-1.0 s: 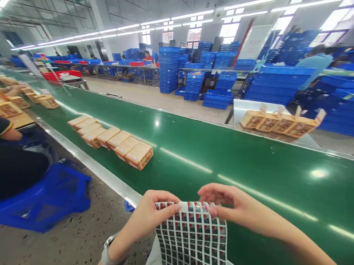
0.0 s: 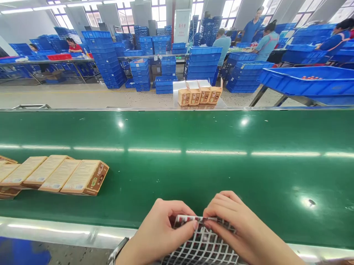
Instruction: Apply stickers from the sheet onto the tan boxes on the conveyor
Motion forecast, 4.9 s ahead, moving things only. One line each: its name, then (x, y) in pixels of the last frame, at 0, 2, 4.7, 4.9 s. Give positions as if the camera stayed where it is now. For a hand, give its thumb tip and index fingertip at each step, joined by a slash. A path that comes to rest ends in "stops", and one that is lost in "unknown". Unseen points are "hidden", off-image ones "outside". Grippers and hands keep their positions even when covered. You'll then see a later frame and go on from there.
sticker sheet: (202, 243) hidden (203, 237) (210, 253)
tan box: (86, 177) (142, 176) (319, 162) (319, 162)
right hand: (206, 213)/(208, 228) (146, 161)/(152, 155) unknown

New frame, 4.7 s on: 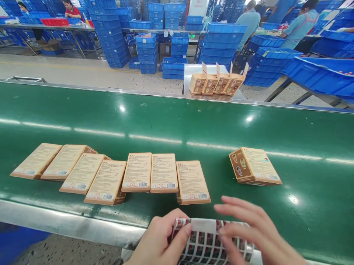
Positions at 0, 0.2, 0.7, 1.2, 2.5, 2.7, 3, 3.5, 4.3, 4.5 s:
sticker sheet: (210, 241) (215, 257) (229, 261) outside (254, 260) outside outside outside hidden hidden
tan box: (192, 182) (192, 182) (215, 183) (233, 187) outside stops
tan box: (164, 173) (164, 173) (164, 173) (164, 173) (164, 173) (164, 173) (283, 190) (323, 198) outside outside
tan box: (138, 172) (138, 172) (138, 172) (138, 172) (138, 172) (138, 172) (138, 172) (138, 172) (242, 195) (190, 184)
tan box: (106, 182) (106, 182) (106, 182) (106, 182) (106, 182) (106, 182) (106, 182) (106, 182) (214, 202) (160, 192)
tan box: (83, 173) (83, 173) (83, 173) (83, 173) (83, 173) (83, 173) (83, 173) (83, 173) (183, 188) (134, 181)
tan box: (65, 162) (65, 162) (65, 162) (65, 162) (65, 162) (65, 162) (65, 162) (65, 162) (158, 173) (113, 168)
tan box: (36, 160) (36, 160) (36, 160) (36, 160) (36, 160) (36, 160) (36, 160) (36, 160) (133, 173) (86, 167)
small holographic sticker: hidden (218, 180) (221, 177) (235, 179) hidden hidden hidden hidden hidden hidden
small holographic sticker: hidden hidden hidden hidden hidden (307, 187) (309, 185) (311, 184) outside outside
left hand: (190, 226)/(190, 241) (190, 248)/(195, 253) (203, 249)/(207, 255) (220, 253)/(218, 261) (228, 228)/(220, 247) (259, 245)/(251, 262) (273, 241)/(264, 256) (294, 245)/(282, 257) unknown

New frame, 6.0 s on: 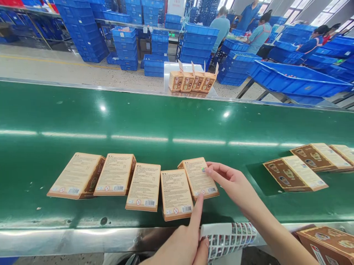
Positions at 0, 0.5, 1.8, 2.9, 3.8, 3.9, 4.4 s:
sticker sheet: (228, 238) (240, 242) (243, 254) (268, 263) outside outside (227, 247)
tan box: (200, 177) (214, 178) outside stops
tan box: (176, 194) (176, 194) (176, 194) (257, 189) (281, 186) (277, 183) outside
tan box: (144, 187) (144, 187) (144, 187) (144, 187) (144, 187) (265, 185) (194, 174)
tan box: (116, 174) (116, 174) (116, 174) (116, 174) (116, 174) (230, 173) (165, 166)
tan box: (76, 175) (76, 175) (76, 175) (76, 175) (76, 175) (200, 173) (138, 167)
small holographic sticker: (205, 170) (217, 169) hidden hidden hidden hidden hidden
small holographic sticker: hidden hidden (255, 237) (267, 181) (290, 181) hidden hidden
left hand: (204, 243)/(194, 197) (219, 241)/(207, 196) (231, 234)/(221, 233) (253, 241)/(252, 245) (253, 253)/(244, 249) (247, 254)/(241, 250) (208, 225)/(211, 227)
right hand: (205, 167)/(207, 177) (217, 167)/(218, 173) (257, 224)/(241, 207) (266, 177)/(258, 182) (268, 190)/(269, 157) (266, 199)/(255, 156) (210, 193)/(199, 173)

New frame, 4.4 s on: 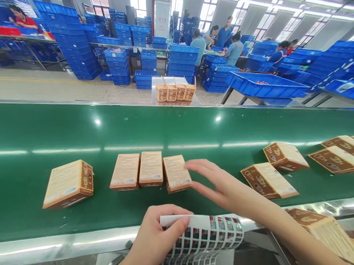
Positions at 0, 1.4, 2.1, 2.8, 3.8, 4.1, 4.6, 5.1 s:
sticker sheet: (206, 236) (205, 234) (192, 226) (208, 231) (205, 236) (204, 237) (217, 238) (239, 259)
tan box: (177, 174) (210, 171) (254, 165) stops
tan box: (151, 169) (151, 169) (151, 169) (151, 169) (186, 179) (192, 178) (203, 177) (244, 162)
tan box: (126, 172) (126, 172) (126, 172) (126, 172) (165, 187) (172, 186) stops
small holographic sticker: hidden (213, 163) (227, 163) (227, 163) hidden hidden hidden hidden
small holographic sticker: hidden hidden hidden hidden (199, 150) (202, 171) (211, 171) (224, 166)
left hand: (189, 217)/(193, 221) (191, 221)/(197, 227) (183, 209)/(187, 209) (201, 213)/(206, 222) (205, 258)/(197, 256) (201, 236)/(187, 237) (215, 240)/(206, 234) (220, 255)/(215, 252)
right hand: (191, 189)/(182, 172) (212, 161)/(213, 167) (218, 216)/(207, 201) (235, 226)/(214, 218) (200, 186)/(196, 155) (202, 169)/(201, 174) (210, 170)/(212, 176) (220, 189)/(218, 156)

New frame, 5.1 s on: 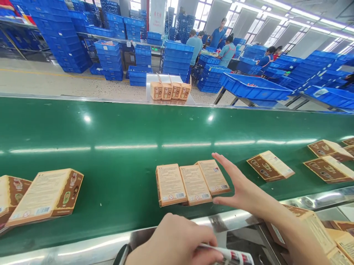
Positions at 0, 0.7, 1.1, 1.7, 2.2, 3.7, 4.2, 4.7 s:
sticker sheet: (232, 256) (198, 236) (213, 239) (228, 221) (231, 217) (228, 227) (222, 225) (221, 223)
tan box: (195, 184) (195, 184) (195, 184) (233, 177) (242, 175) outside stops
tan box: (170, 184) (170, 184) (170, 184) (170, 184) (170, 184) (251, 169) (259, 168) (265, 166)
small holographic sticker: (218, 166) (245, 156) (245, 156) hidden hidden hidden hidden hidden
small holographic sticker: hidden hidden hidden hidden hidden (284, 173) (265, 163) hidden
left hand: (215, 255)/(209, 252) (194, 224)/(200, 233) (208, 219)/(209, 233) (232, 217)/(224, 218) (236, 210)/(232, 208) (255, 194)/(251, 203) (256, 191)/(252, 193) (259, 189)/(259, 192)
right hand: (214, 188)/(212, 156) (217, 217)/(210, 227) (248, 243)/(215, 223) (238, 167)/(233, 172) (242, 167)/(242, 170) (285, 174)/(283, 180) (266, 160)/(271, 168) (263, 160)/(266, 158)

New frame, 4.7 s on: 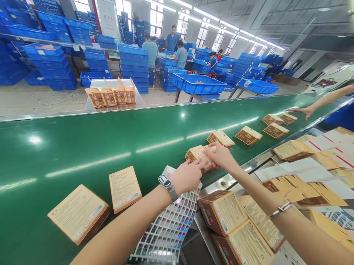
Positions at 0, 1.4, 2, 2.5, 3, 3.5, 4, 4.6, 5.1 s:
sticker sheet: (169, 227) outside (144, 252) (152, 239) (162, 235) outside outside outside outside
tan box: (199, 158) (224, 148) stops
tan box: (125, 188) (125, 188) (125, 188) (185, 164) (191, 160) (182, 165) stops
tan box: (79, 213) (79, 213) (79, 213) (79, 213) (79, 213) (180, 172) (123, 188) (123, 188) (149, 198)
small holographic sticker: hidden (146, 239) (183, 162) (190, 157) hidden hidden hidden hidden hidden
left hand: (199, 180)/(200, 182) (136, 237)/(135, 251) (167, 211)/(164, 220) (180, 199)/(177, 203) (189, 192)/(186, 197) (139, 263)/outside (107, 260)/outside (111, 257)/outside (154, 263)/(149, 258)
right hand: (202, 151)/(205, 149) (145, 235)/(143, 243) (182, 165)/(184, 166) (187, 156)/(189, 159) (195, 152)/(199, 148) (196, 179)/(178, 156) (128, 229)/(121, 226) (146, 196)/(147, 176) (161, 209)/(157, 173)

